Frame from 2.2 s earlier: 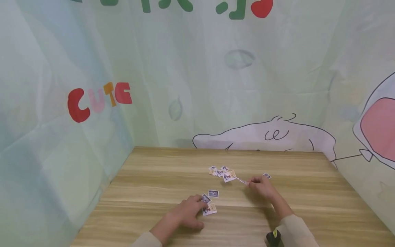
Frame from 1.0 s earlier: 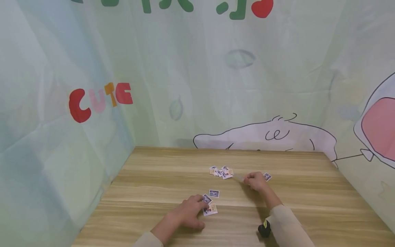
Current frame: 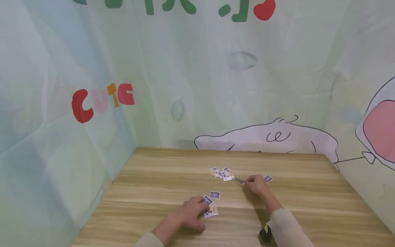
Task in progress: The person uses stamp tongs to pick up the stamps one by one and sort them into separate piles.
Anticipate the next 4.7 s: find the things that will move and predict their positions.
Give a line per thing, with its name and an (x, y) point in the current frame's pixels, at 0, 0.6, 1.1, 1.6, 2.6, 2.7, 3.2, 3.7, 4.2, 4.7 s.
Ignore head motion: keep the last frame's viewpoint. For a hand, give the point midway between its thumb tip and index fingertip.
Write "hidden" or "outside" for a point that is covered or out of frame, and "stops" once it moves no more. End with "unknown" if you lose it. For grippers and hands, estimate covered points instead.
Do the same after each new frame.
metal stamp tongs: (239, 180) (243, 184) (238, 194) (232, 198) (222, 204) (221, 204) (220, 203) (219, 204) (221, 201) (231, 201)
dark blue stamp: (208, 200) (208, 200) (208, 200) (208, 200) (208, 200) (208, 200) (207, 200) (207, 200) (209, 196) (218, 196)
right hand: (237, 184) (241, 188) (237, 196) (231, 200) (220, 203) (220, 204) (219, 203) (219, 202) (221, 202) (230, 202)

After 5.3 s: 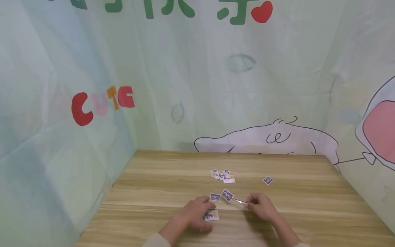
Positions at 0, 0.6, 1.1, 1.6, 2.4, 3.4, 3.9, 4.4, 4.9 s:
metal stamp tongs: (241, 202) (252, 200) (260, 199) (267, 199) (279, 193) (283, 189) (282, 188) (285, 190) (281, 193)
dark blue stamp: (228, 196) (239, 193) (246, 191) (253, 189) (268, 183) (273, 179) stops
right hand: (239, 203) (249, 202) (257, 202) (264, 201) (277, 196) (281, 193) (280, 192) (283, 196) (279, 197)

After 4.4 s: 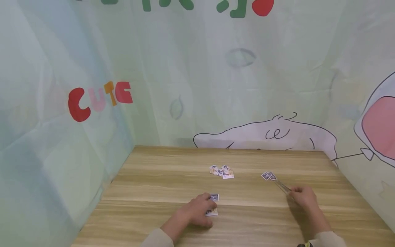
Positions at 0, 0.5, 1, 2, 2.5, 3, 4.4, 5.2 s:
metal stamp tongs: (283, 186) (279, 189) (274, 190) (254, 196) (245, 198) (236, 199) (226, 199) (226, 198)
right hand: (282, 191) (277, 193) (271, 193) (252, 197) (244, 199) (235, 200) (225, 199) (225, 198)

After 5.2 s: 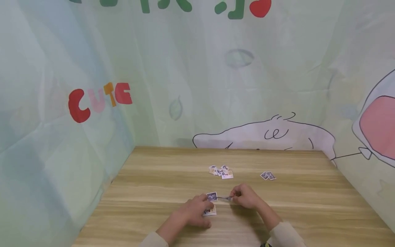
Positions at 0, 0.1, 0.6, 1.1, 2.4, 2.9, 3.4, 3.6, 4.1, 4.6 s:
metal stamp tongs: (225, 198) (225, 197) (228, 197) (237, 196) (259, 191) (267, 191) (275, 190) (277, 189) (280, 188) (281, 187)
dark blue stamp: (212, 196) (212, 196) (215, 194) (224, 192) (246, 185) (254, 184) (262, 182) (265, 181) (269, 179) (271, 179)
left hand: (205, 215) (205, 214) (203, 216) (204, 223) (204, 226) stops
right hand: (225, 197) (225, 197) (228, 197) (236, 197) (257, 194) (265, 193) (273, 193) (275, 193) (279, 191) (279, 190)

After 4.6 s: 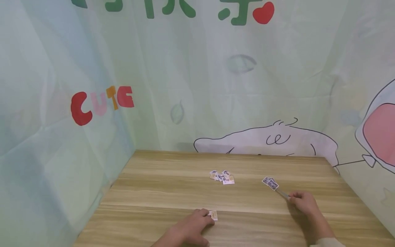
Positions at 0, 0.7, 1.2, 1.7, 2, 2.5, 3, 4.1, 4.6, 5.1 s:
metal stamp tongs: (283, 193) (283, 193) (287, 196) (282, 198) (279, 199) (271, 200) (258, 204) (236, 215) (227, 220) (225, 220)
left hand: (205, 233) (204, 233) (204, 232) (204, 232) (203, 231) (202, 230) (203, 229) (202, 229) (201, 227) (200, 226)
right hand: (281, 196) (280, 197) (284, 200) (280, 202) (277, 203) (269, 204) (257, 208) (235, 217) (227, 221) (225, 221)

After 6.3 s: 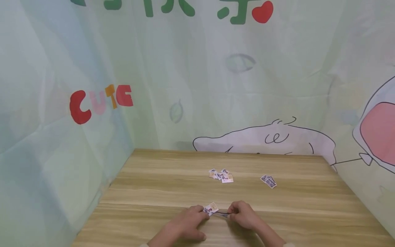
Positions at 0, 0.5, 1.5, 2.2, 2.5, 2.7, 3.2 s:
metal stamp tongs: (222, 213) (222, 213) (230, 205) (229, 190) (228, 188) stops
cream and orange stamp: (211, 209) (211, 209) (219, 199) (221, 183) (220, 180) stops
left hand: (200, 226) (200, 227) (201, 211) (200, 200) (200, 197) stops
right hand: (221, 215) (221, 214) (229, 208) (228, 193) (226, 189) stops

